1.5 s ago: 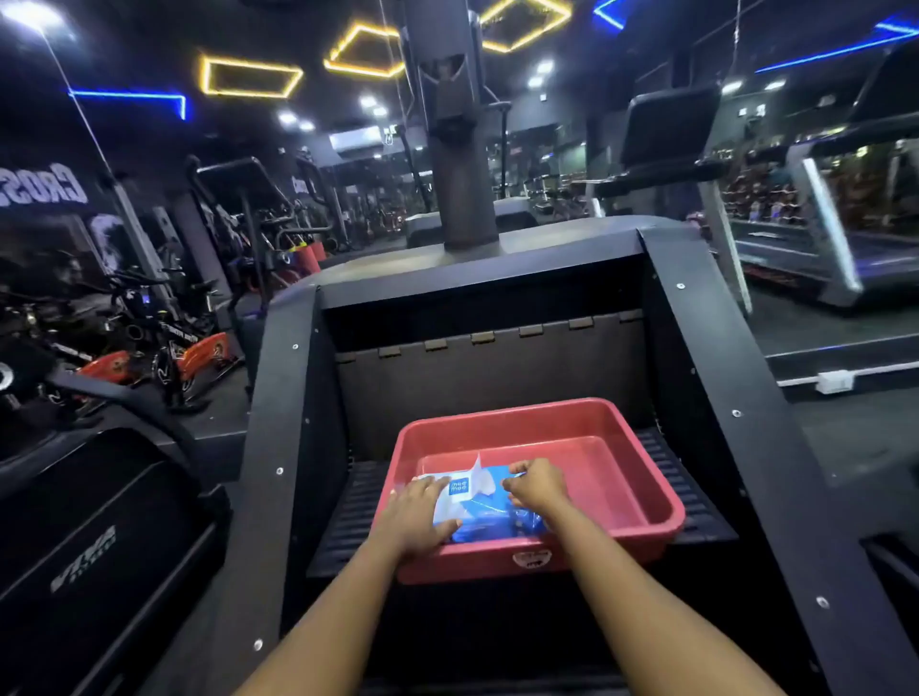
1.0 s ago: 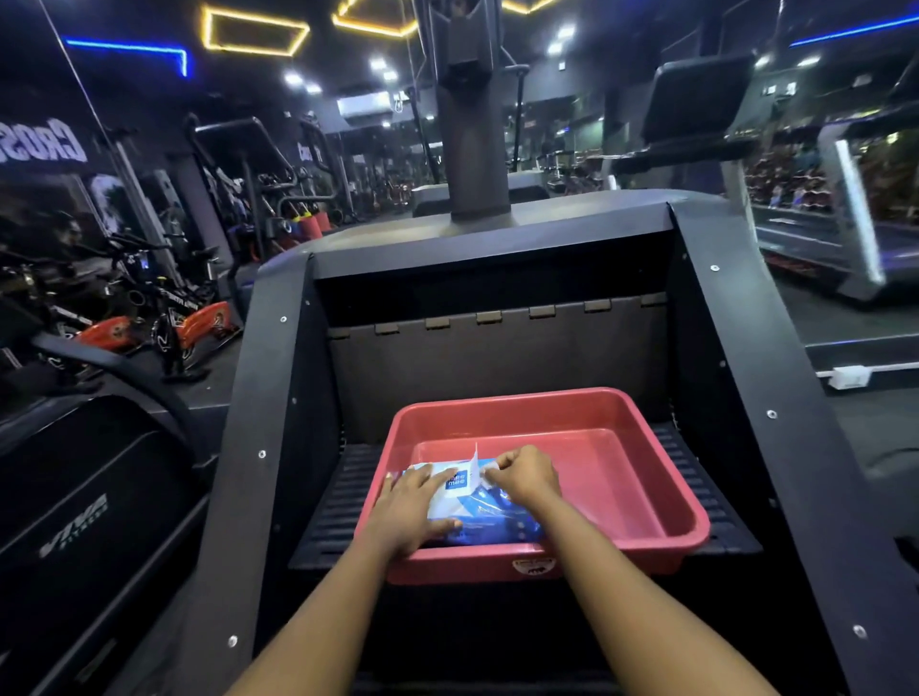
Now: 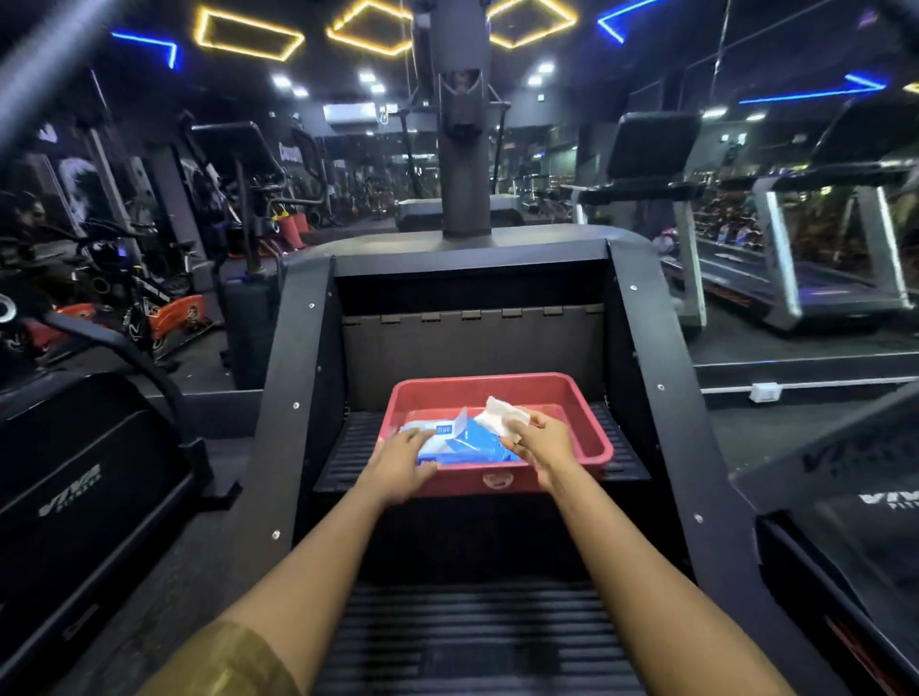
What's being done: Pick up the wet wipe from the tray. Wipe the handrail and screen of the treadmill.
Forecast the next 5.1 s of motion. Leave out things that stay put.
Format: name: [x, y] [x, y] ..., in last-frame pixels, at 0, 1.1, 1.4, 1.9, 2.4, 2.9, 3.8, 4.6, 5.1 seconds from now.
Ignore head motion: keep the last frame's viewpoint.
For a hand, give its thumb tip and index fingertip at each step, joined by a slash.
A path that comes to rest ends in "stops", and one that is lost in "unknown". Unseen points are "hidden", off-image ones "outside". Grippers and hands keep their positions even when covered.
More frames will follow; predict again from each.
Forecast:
white wet wipe: [501, 418] hidden hidden hidden outside outside outside outside outside

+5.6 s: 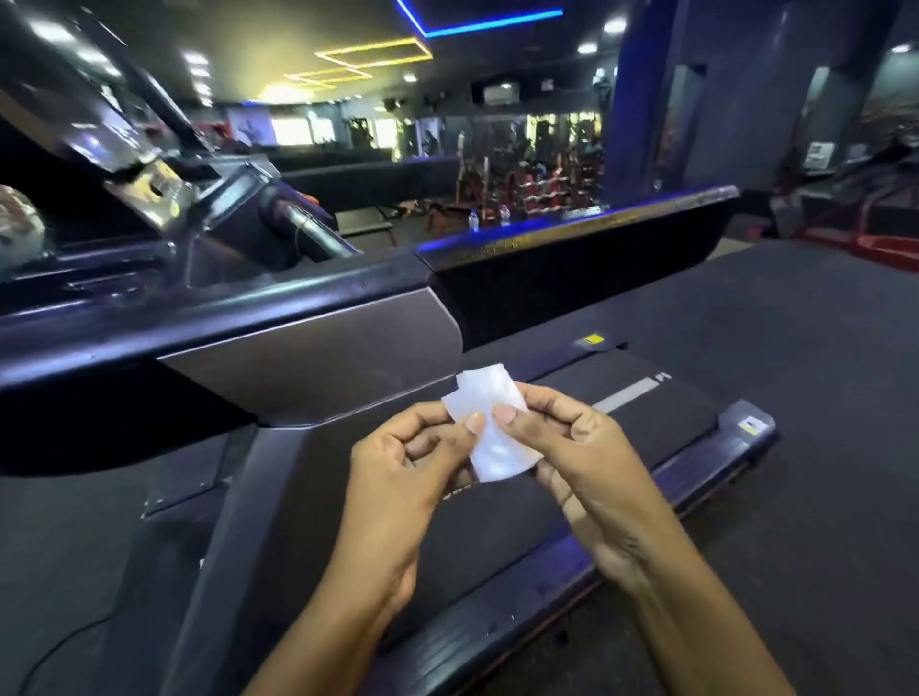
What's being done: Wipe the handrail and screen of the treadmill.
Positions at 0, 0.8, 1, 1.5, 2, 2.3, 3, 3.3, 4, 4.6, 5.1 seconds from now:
white wet wipe: [491, 422] [332, 280] [396, 268] [378, 252] [379, 293] [462, 303] [502, 293] [498, 286] [510, 234] [502, 225] [492, 227]
left hand: [477, 419]/[477, 405] [347, 347]/[311, 271] [347, 349]/[313, 275] [336, 351]/[301, 273] [338, 354]/[306, 274] [364, 346]/[346, 271] [407, 339]/[392, 256] stops
right hand: [506, 410]/[486, 388] [376, 284]/[345, 261] [454, 284]/[410, 252] [404, 271]/[371, 253] [412, 328]/[391, 292] [475, 336]/[467, 298] [508, 319]/[497, 294] [507, 296]/[507, 272] [547, 258]/[528, 229] [533, 227]/[508, 213] [521, 241]/[494, 221]

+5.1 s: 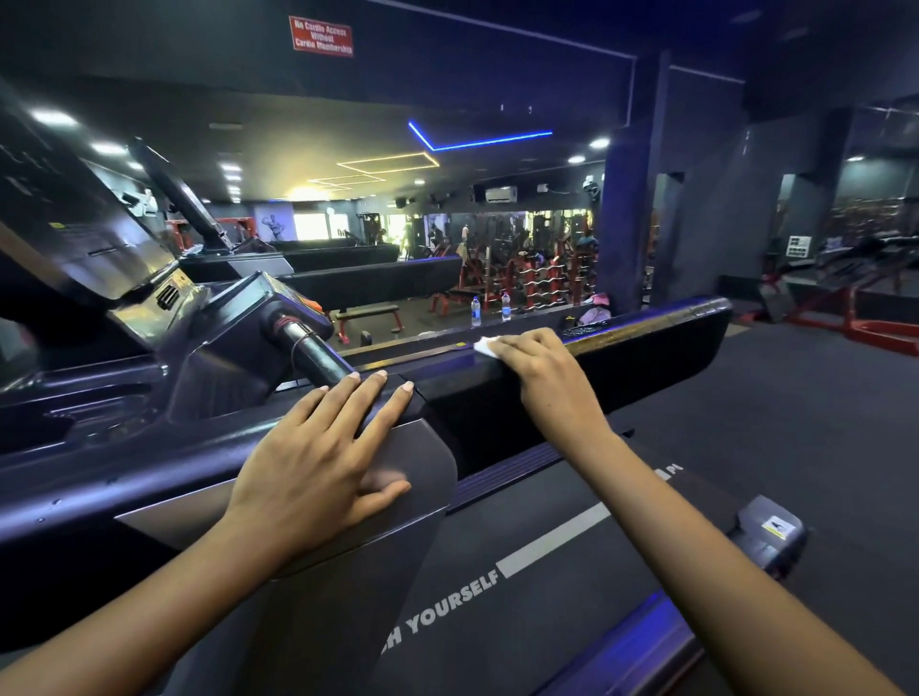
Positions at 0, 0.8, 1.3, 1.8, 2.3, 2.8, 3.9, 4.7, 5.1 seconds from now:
white wet wipe: [488, 347] [564, 395] [522, 398] [553, 386] [632, 334] [587, 326] [596, 379] [607, 351] [675, 316]
left hand: [401, 469]/[388, 382] [481, 439]/[472, 361] [476, 437]/[476, 355] [481, 436]/[476, 356] [484, 438]/[480, 358] [508, 430]/[507, 353] [573, 398]/[561, 338] [578, 404]/[569, 331] [577, 405]/[569, 332]
right hand: [517, 364]/[489, 339] [574, 426]/[564, 393] [546, 416]/[535, 392] [572, 410]/[561, 385] [630, 361]/[616, 335] [617, 343]/[586, 325] [620, 404]/[597, 378] [626, 370]/[613, 350] [694, 340]/[682, 315]

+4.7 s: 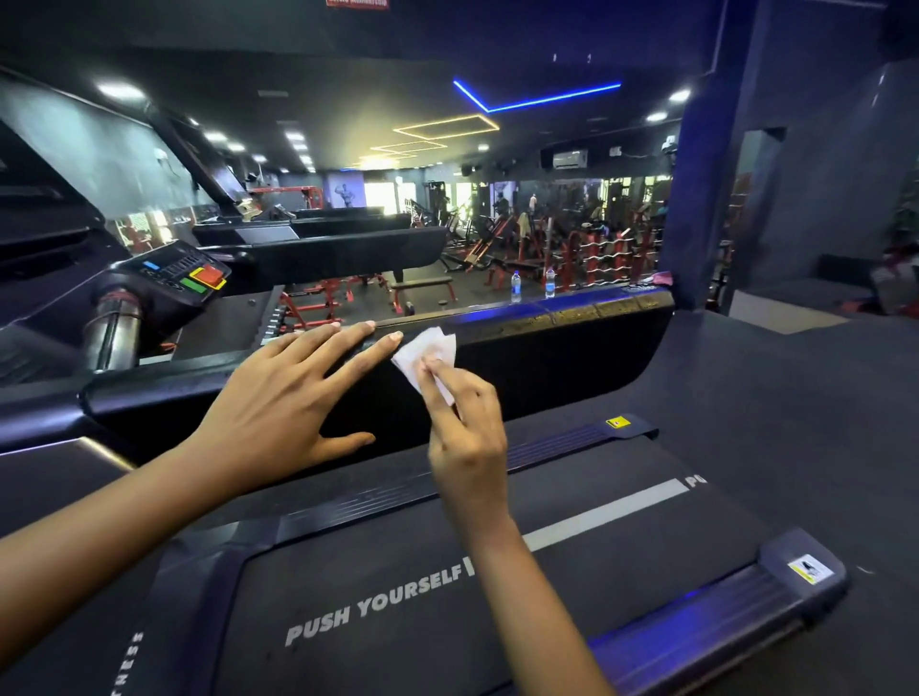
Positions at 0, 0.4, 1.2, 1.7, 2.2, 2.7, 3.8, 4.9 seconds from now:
white wet wipe: [427, 359] [565, 314] [612, 363] [587, 368] [563, 338] [657, 289] [571, 294] [646, 332]
left hand: [374, 427]/[383, 329] [374, 428]/[383, 330] [456, 407]/[467, 320] [458, 405]/[468, 318] [459, 405]/[468, 319] [460, 404]/[469, 320] [482, 388]/[487, 313] [536, 377]/[542, 299]
right hand: [451, 387]/[439, 358] [585, 349]/[577, 313] [619, 389]/[622, 359] [596, 391]/[591, 364] [577, 365]/[568, 337] [676, 324]/[670, 289] [605, 305]/[570, 279] [663, 354]/[645, 330]

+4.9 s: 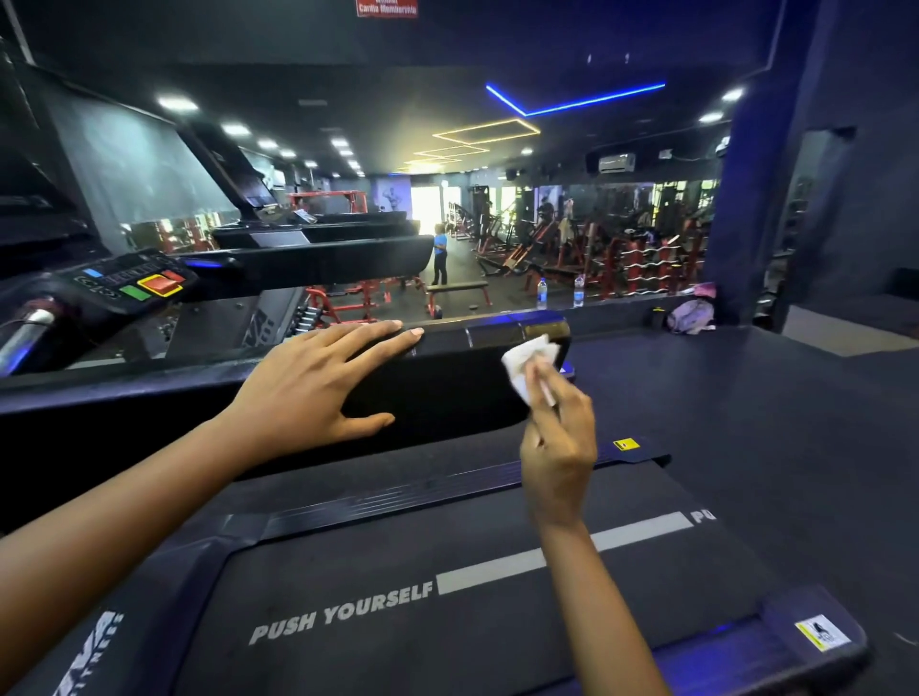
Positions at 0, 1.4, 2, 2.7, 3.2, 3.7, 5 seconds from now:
white wet wipe: [530, 366] [590, 372] [555, 320] [549, 337] [546, 333] [538, 417] [717, 409]
left hand: [394, 411]/[412, 325] [519, 390]/[528, 321] [535, 385]/[525, 312] [532, 387]/[525, 316] [533, 388]/[523, 315] [533, 386]/[519, 316] [697, 451]/[661, 433]
right hand: [543, 392]/[532, 364] [590, 395]/[602, 363] [564, 357]/[570, 314] [551, 379]/[556, 347] [549, 371]/[557, 333] [543, 445]/[542, 404] [728, 404]/[710, 403]

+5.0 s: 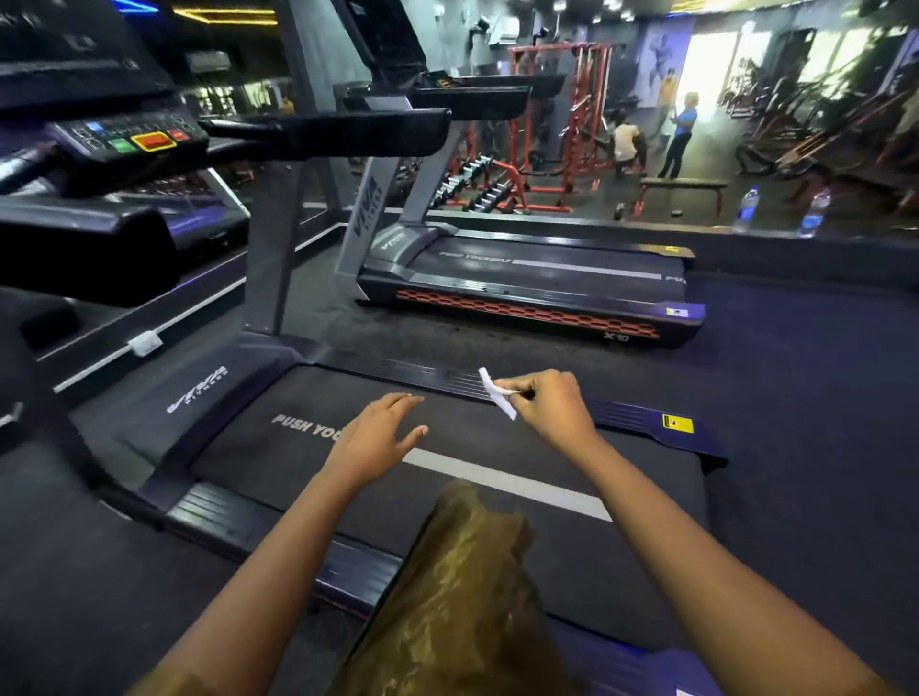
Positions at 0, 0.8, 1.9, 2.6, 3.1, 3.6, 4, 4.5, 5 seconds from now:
white wet wipe: [497, 393] [384, 208] [87, 164] outside outside outside outside [15, 186] [52, 181]
left hand: [427, 423]/[422, 390] [367, 264]/[351, 260] [54, 197]/outside [57, 167]/outside [38, 184]/outside [46, 165]/outside [100, 163]/[10, 201] [106, 173]/[16, 196] [58, 166]/outside
right hand: [519, 393]/[497, 382] [402, 204]/[381, 207] [107, 164]/[78, 158] outside outside [17, 188]/outside [47, 214]/outside [53, 191]/[14, 189] [75, 188]/[38, 168]

